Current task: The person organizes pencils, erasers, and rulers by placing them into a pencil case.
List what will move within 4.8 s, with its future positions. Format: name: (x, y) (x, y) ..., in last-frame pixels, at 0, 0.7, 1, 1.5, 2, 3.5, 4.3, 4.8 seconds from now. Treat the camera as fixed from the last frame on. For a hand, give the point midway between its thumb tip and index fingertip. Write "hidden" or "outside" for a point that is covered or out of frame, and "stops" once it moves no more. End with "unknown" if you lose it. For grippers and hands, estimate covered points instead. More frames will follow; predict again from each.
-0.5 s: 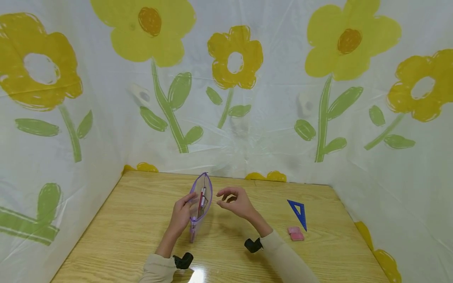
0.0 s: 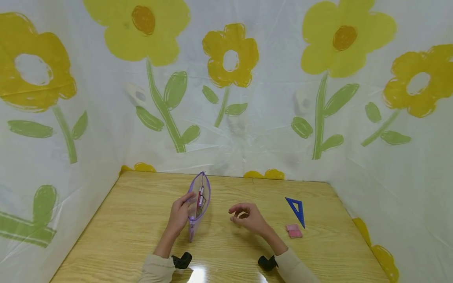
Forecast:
light pink eraser: (292, 227) (292, 227) (292, 227) (292, 227) (288, 229) (284, 221) (274, 217) (262, 212)
right hand: (229, 216) (254, 231) (276, 231) (297, 224) (289, 229) (282, 223) (272, 220) (260, 215)

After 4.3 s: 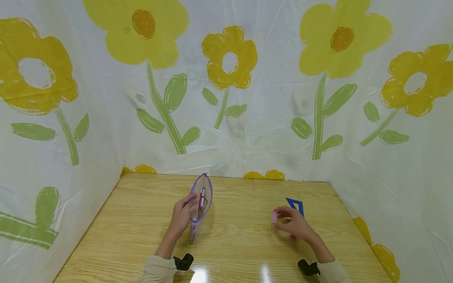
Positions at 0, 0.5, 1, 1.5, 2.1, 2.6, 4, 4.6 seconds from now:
light pink eraser: (275, 217) (262, 213) (246, 209) (233, 203) (216, 195) (208, 196) hidden hidden
right hand: (273, 220) (261, 215) (244, 212) (230, 207) (213, 198) (206, 199) (243, 211) (277, 225)

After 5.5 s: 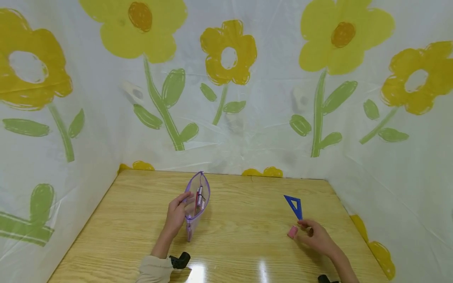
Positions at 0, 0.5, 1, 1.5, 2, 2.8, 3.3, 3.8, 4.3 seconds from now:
dark pink eraser: (292, 232) (292, 232) (287, 232) (283, 226) (270, 224) (233, 220) (214, 205) (203, 198) (199, 202)
right hand: (296, 231) (293, 236) (287, 235) (281, 228) (269, 226) (232, 222) (213, 208) (202, 201) (197, 204)

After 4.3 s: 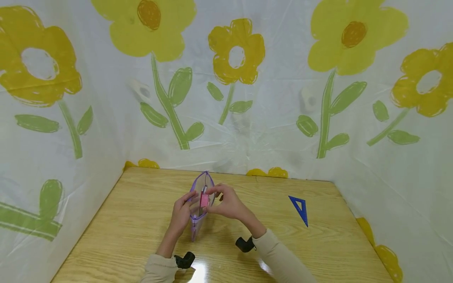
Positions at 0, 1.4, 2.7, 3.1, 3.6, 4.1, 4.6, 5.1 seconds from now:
purple mesh pencil case: (200, 202) (202, 201) (209, 204) stops
right hand: (203, 203) (231, 204) (305, 205) (300, 206) stops

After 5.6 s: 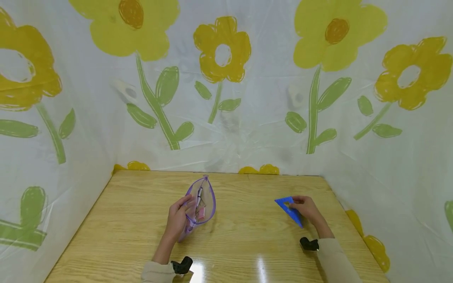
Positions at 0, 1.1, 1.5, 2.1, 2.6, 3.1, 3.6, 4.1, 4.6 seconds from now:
blue triangle ruler: (290, 208) (267, 209) (252, 206) (232, 201) (220, 189) (209, 190) (204, 193) (200, 196) (196, 205)
right hand: (290, 202) (270, 200) (255, 198) (235, 193) (224, 183) (212, 184) (207, 187) (202, 189) (198, 192)

